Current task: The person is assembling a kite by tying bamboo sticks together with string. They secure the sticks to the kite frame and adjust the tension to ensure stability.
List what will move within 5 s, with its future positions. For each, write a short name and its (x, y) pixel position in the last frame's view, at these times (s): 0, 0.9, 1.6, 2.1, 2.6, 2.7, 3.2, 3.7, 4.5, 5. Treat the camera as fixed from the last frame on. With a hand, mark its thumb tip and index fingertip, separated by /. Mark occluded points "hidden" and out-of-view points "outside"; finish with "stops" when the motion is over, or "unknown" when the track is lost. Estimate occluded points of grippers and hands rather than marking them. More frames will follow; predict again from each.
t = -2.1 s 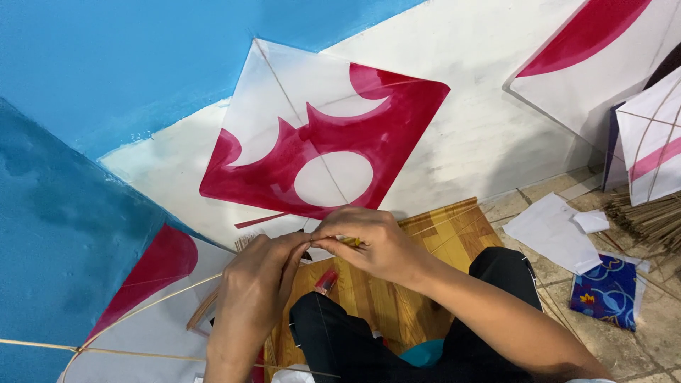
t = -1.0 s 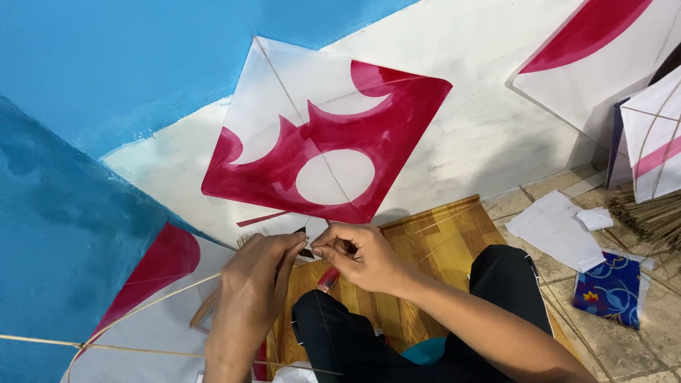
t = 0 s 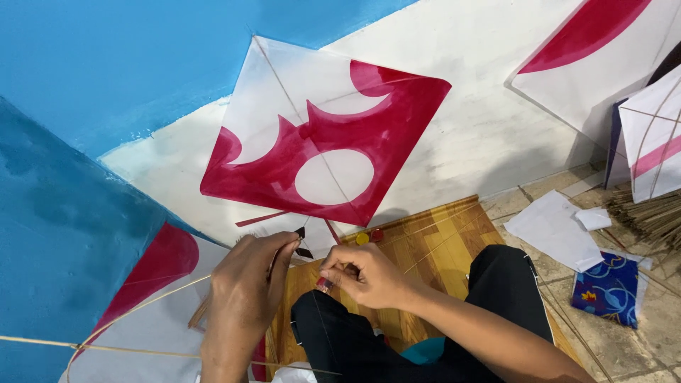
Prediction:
bamboo kite frame: (80, 346) outside (71, 379) (68, 378) (64, 379) (66, 376) (65, 372) (76, 356) (85, 341) (94, 325)
thin kite string: (311, 261) (314, 216) (298, 244) (298, 240) (297, 243) (298, 241) (299, 246) (303, 250) (305, 254) (308, 257)
left hand: (294, 252)/(294, 237) (291, 253)/(291, 237) (292, 250)/(292, 236) (296, 252)/(293, 239) (292, 252)/(289, 240) (293, 253)/(291, 239) (291, 256)/(289, 248) (294, 259)/(296, 250) (299, 265)/(302, 248) (302, 271)/(302, 254)
right hand: (322, 275)/(323, 279) (326, 230)/(330, 191) (311, 258)/(306, 249) (306, 239)/(307, 223) (308, 241)/(318, 228) (308, 241)/(330, 227) (309, 245)/(328, 234) (306, 253)/(334, 230) (309, 254)/(334, 233) (312, 258)/(333, 235)

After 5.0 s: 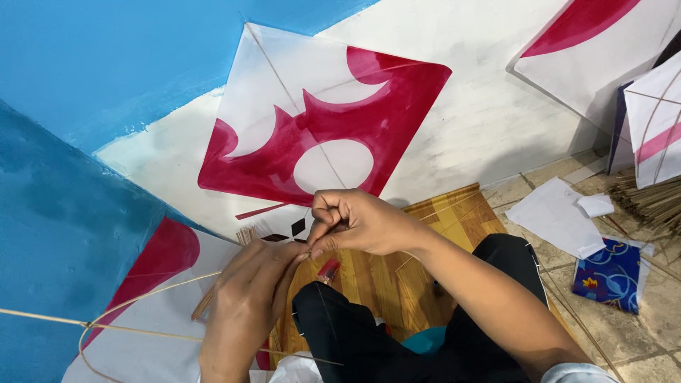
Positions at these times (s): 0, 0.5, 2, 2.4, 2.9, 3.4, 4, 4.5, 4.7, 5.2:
bamboo kite frame: (89, 324) (94, 316) (104, 304) (104, 302) (102, 304) (66, 369) (75, 348) outside outside (147, 318)
thin kite string: (309, 250) (309, 252) (309, 249) (313, 248) (312, 247) (294, 264) (297, 245) hidden hidden hidden
left hand: (303, 265)/(303, 248) (304, 264)/(304, 250) (301, 266)/(304, 250) (301, 268)/(305, 252) (295, 266)/(298, 251) (276, 243)/(275, 238) (287, 236)/(281, 241) (254, 218)/(247, 227) (262, 210)/(261, 214) (305, 167)/(306, 160)
right hand: (313, 251)/(334, 227) (314, 251)/(326, 231) (310, 242)/(305, 245) (311, 236)/(307, 242) (314, 237)/(313, 244) (316, 286)/(300, 286) (308, 253)/(333, 269) (323, 278)/(325, 237) (338, 291)/(337, 226) (363, 322)/(358, 329)

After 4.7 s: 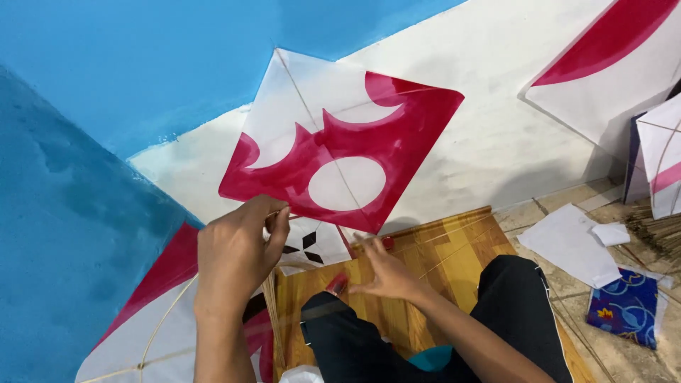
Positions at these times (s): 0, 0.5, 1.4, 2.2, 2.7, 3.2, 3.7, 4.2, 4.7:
bamboo kite frame: (140, 366) (170, 306) (207, 234) (205, 195) (181, 198) (170, 213) (168, 217) (171, 218) (186, 212)
left hand: (283, 212)/(282, 215) (323, 176)/(324, 170) (279, 162)/(282, 144) (239, 225)/(240, 207) (216, 229)/(216, 213) (214, 238)/(212, 223) (211, 243)/(207, 226) (211, 244)/(206, 228) (224, 240)/(221, 222)
right hand: (346, 298)/(349, 236) (368, 332)/(364, 340) (377, 323)/(375, 327) (390, 297)/(382, 283) (426, 178)/(428, 142) (406, 175)/(403, 159) (405, 183)/(403, 171) (412, 178)/(401, 176) (415, 171)/(413, 161)

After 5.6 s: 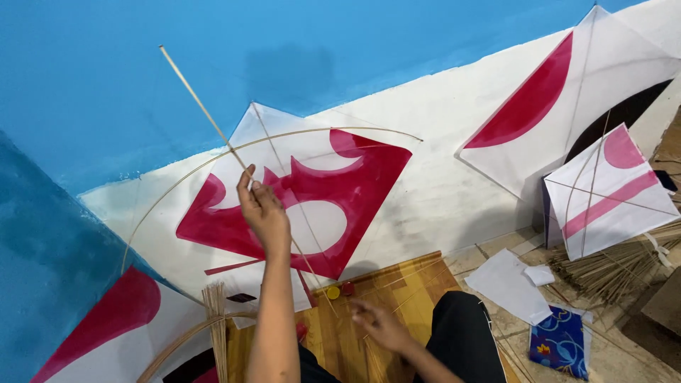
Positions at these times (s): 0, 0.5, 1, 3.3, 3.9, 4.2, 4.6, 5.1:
bamboo kite frame: (232, 149) (259, 154) (299, 150) (282, 90) (248, 92) (207, 105) (243, 81) (227, 72)
left hand: (255, 184)/(254, 168) (279, 188)/(274, 172) (324, 234)/(312, 215) unknown
right hand: (353, 315)/(349, 297) (352, 328)/(351, 333) (365, 324)/(361, 319) (356, 254)/(353, 250) (351, 258)/(346, 251) (339, 265)/(337, 259) (333, 275)/(334, 263) (330, 276)/(329, 272)

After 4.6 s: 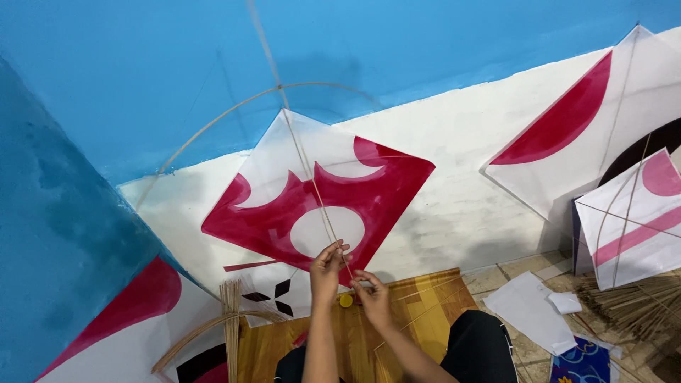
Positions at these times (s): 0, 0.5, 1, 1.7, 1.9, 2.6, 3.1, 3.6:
bamboo kite frame: (280, 87) (266, 79) (264, 149) (291, 144) (284, 145) (305, 151) (322, 122) (295, 101)
left hand: (340, 249)/(342, 240) (324, 252)/(314, 240) (270, 182)/(269, 168) (288, 150)/(295, 149) (282, 149)/(291, 148) (307, 153)/(314, 152) (333, 175)/(338, 167) (325, 203)/(335, 198)
right hand: (352, 282)/(354, 270) (350, 282)/(348, 278) (364, 313)/(361, 310) (357, 320)/(355, 317) (356, 321)/(354, 318) (360, 323)/(359, 322) (362, 308)/(361, 308) (366, 329)/(372, 327)

